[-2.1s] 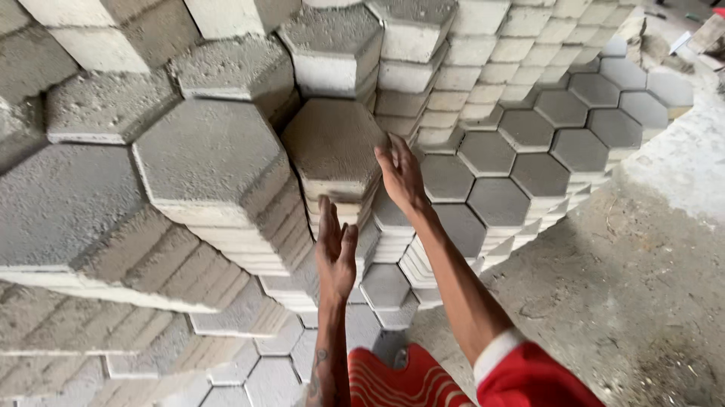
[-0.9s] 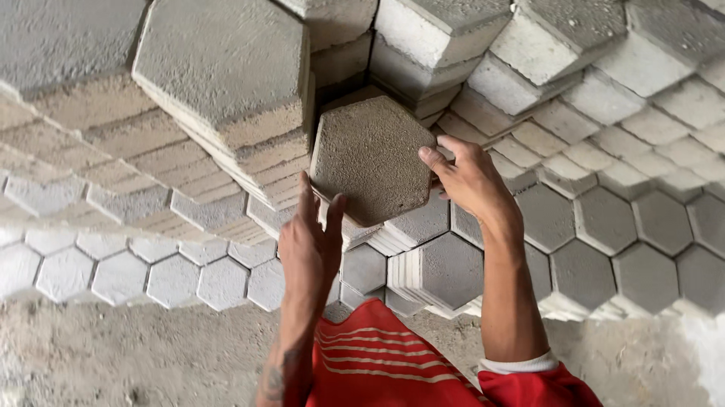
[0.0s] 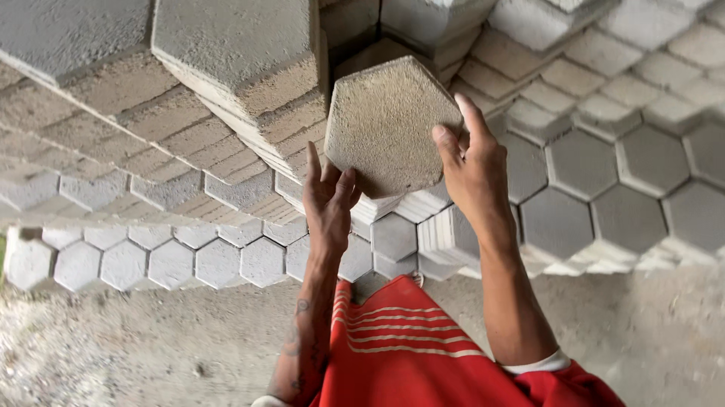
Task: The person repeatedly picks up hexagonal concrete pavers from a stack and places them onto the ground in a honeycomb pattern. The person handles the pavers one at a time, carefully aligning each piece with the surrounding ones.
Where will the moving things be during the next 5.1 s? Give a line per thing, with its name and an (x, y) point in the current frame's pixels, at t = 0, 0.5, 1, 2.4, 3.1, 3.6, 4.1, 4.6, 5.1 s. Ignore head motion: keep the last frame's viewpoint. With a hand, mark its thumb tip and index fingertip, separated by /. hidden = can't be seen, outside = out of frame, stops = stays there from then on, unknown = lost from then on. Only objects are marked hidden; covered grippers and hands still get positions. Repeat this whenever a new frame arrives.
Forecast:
hexagonal concrete paver: (392, 128) (395, 191) (394, 272) (398, 234) stops
hexagonal concrete paver: hidden (383, 95) (383, 95) (383, 95) (383, 95) (383, 95) (383, 95) (377, 91) (375, 135)
left hand: (350, 172)/(309, 143) (359, 217)/(334, 175) (373, 272)/(367, 253) (384, 237)/(386, 237) (376, 275)/(375, 267) (349, 229)/(355, 217) (337, 175)/(336, 150) (346, 173)/(341, 146) (339, 167)/(326, 149)
right hand: (441, 127)/(457, 93) (423, 209)/(451, 191) (418, 270)/(430, 270) (414, 246)/(418, 248) (415, 274)/(413, 275) (396, 253)/(394, 246) (401, 195)/(403, 188) (413, 117)/(427, 102) (383, 200)/(400, 183)

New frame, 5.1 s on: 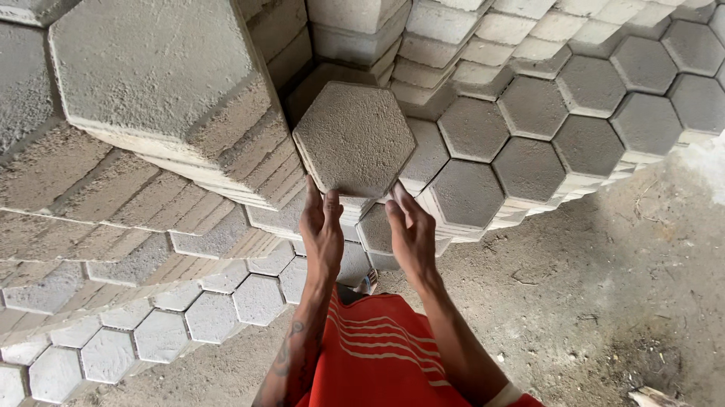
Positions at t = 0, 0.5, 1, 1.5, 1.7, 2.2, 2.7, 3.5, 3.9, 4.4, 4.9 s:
hexagonal concrete paver: (355, 138) (354, 140) (362, 141) (371, 166) (380, 204) (394, 255) (395, 231) (396, 216) (390, 220) stops
hexagonal concrete paver: hidden hidden hidden (346, 117) (346, 117) (346, 117) (346, 117) (346, 117) (346, 117) (337, 111) (351, 146)
left hand: (336, 183)/(311, 168) (337, 203)/(311, 184) (332, 200)/(318, 169) (340, 198)/(309, 171) (349, 232)/(325, 201) (374, 250)/(368, 240) (380, 226)/(371, 220) (377, 226)/(374, 228) (351, 205)/(353, 195) (341, 183)/(328, 163) (326, 172)/(314, 173)
right hand: (389, 202)/(397, 179) (395, 115)/(410, 81) (388, 125)/(399, 123) (407, 165)/(423, 138) (417, 202)/(429, 183) (419, 252)/(425, 256) (414, 236)/(422, 235) (410, 232)/(416, 238) (408, 193)/(405, 192) (371, 112)/(387, 103) (403, 163)/(405, 162)

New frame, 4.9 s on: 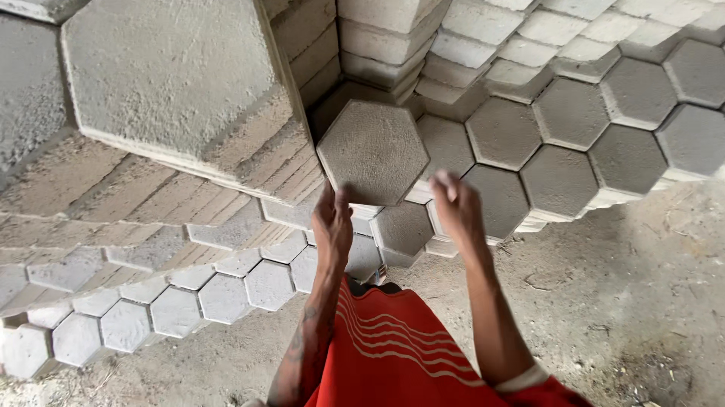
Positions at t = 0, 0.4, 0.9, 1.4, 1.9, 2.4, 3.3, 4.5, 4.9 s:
hexagonal concrete paver: (372, 153) (369, 154) (372, 160) (378, 158) (381, 172) (412, 253) (410, 233) (408, 222) (408, 222)
left hand: (342, 186)/(329, 181) (347, 196)/(336, 181) (353, 198)/(327, 187) (349, 196)/(327, 182) (348, 206)/(326, 184) (387, 260)/(370, 245) (387, 237)/(388, 238) (379, 226)/(378, 224) (351, 212)/(353, 199)
right hand: (427, 183)/(429, 179) (397, 139)/(411, 104) (406, 146)/(418, 119) (415, 150)/(425, 125) (420, 177)/(435, 148) (442, 254)/(459, 241) (431, 241)/(437, 244) (419, 229)/(433, 222) (391, 145)/(396, 142)

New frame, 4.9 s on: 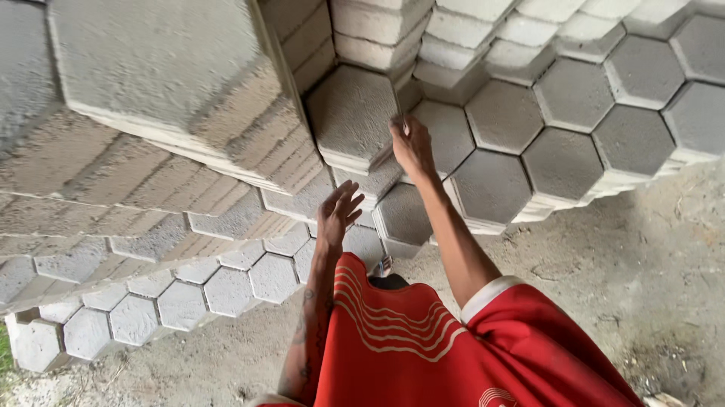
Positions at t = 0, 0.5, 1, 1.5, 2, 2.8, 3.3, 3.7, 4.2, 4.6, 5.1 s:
hexagonal concrete paver: (352, 112) (365, 142) (364, 146) (388, 196) (420, 234) (416, 209) (409, 217) stops
hexagonal concrete paver: hidden hidden hidden (359, 126) (359, 126) (359, 126) (359, 126) (352, 128) (362, 167) (363, 167) (369, 176)
left hand: (348, 192)/(351, 180) (346, 176)/(327, 170) (345, 182)/(325, 170) (359, 214)/(343, 196) (400, 227)/(395, 219) (393, 215)/(392, 218) (388, 208)/(383, 207) (347, 202)/(349, 194) (338, 194)/(319, 175) (338, 192)/(320, 177) (340, 198)/(325, 177)
right hand: (388, 123)/(392, 121) (418, 154)/(428, 148) (393, 125)/(398, 108) (421, 192)/(431, 176) (449, 233)/(457, 232) (441, 220)/(443, 225) (427, 199)/(444, 202) (380, 126)/(394, 120) (378, 196)/(382, 201) (381, 162)/(394, 142) (385, 183)/(407, 168)

